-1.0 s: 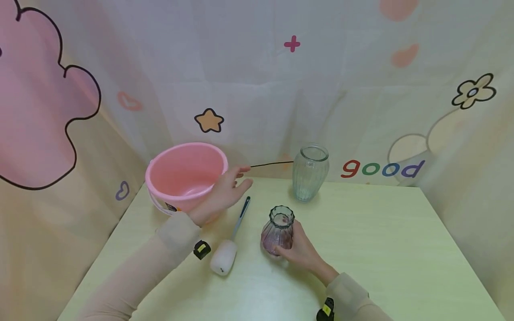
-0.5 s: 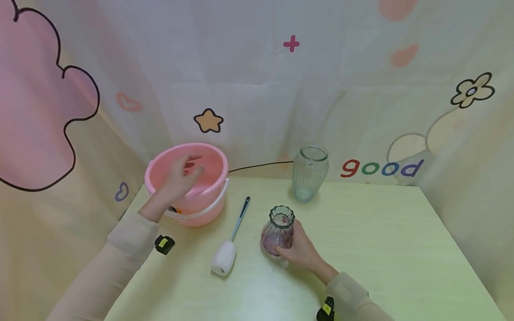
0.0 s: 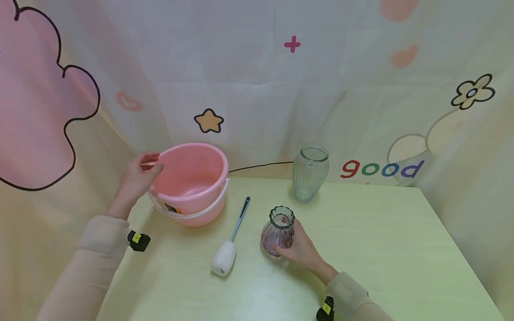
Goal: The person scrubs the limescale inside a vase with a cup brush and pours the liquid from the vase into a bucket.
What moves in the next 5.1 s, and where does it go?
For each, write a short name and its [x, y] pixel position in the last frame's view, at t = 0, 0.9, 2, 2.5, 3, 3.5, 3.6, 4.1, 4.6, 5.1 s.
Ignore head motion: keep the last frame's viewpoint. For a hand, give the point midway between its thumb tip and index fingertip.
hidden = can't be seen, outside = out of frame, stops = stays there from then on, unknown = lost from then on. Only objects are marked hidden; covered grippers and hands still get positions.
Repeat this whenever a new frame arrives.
small purple-tinted glass vase: [278, 233] [278, 228] [268, 178] [253, 157] [238, 146] [235, 141] stops
left hand: [169, 159] [157, 170] stops
right hand: [280, 227] [281, 223] [270, 178] [257, 158] [242, 149] [239, 145] stops

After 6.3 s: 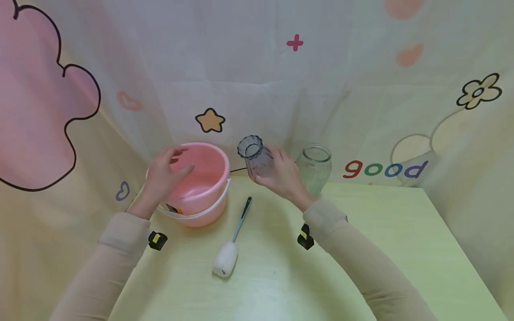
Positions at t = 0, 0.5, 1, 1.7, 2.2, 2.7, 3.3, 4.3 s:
small purple-tinted glass vase: [258, 160] [268, 189] [275, 215] [288, 231] [302, 226] [325, 219] [347, 216] [355, 211]
left hand: [197, 158] [252, 189] [268, 211] [285, 226] [301, 222] [319, 215] [337, 211] [343, 207]
right hand: [262, 161] [270, 188] [275, 212] [287, 226] [303, 223] [323, 216] [343, 212] [351, 208]

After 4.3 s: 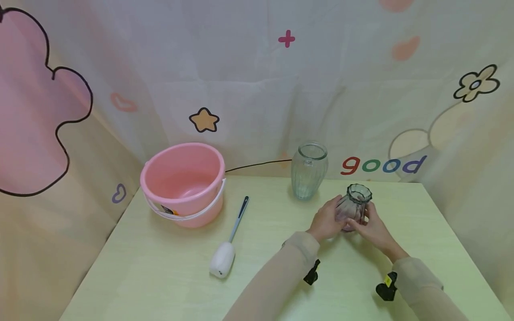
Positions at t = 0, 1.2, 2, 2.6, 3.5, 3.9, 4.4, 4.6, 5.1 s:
left hand: [340, 204] [308, 205] [291, 186] [293, 177] [300, 171] [299, 172] [297, 174] stops
right hand: [349, 206] [352, 184] [318, 175] [319, 169] [316, 166] [315, 167] [311, 169] [312, 170] [310, 173]

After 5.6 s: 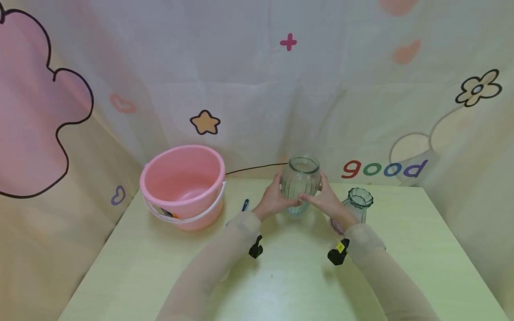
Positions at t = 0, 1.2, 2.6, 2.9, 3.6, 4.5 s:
large clear green ribbed glass vase: [300, 186] [288, 212] [285, 227] stops
left hand: [293, 184] [280, 208] [278, 227] [278, 227] [260, 215] [252, 202]
right hand: [306, 179] [295, 204] [292, 222] stops

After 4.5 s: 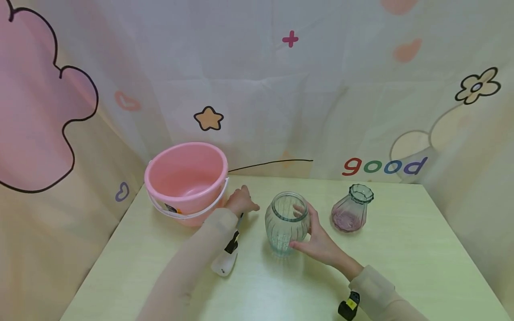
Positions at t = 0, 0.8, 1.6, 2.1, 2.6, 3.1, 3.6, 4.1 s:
white sponge cup brush with blue handle: [233, 241] [236, 240] [234, 238] [231, 233] hidden [245, 222] [247, 192] hidden
left hand: [254, 198] [249, 199] [252, 192] [258, 181] [261, 179] [262, 163] [255, 131] unknown

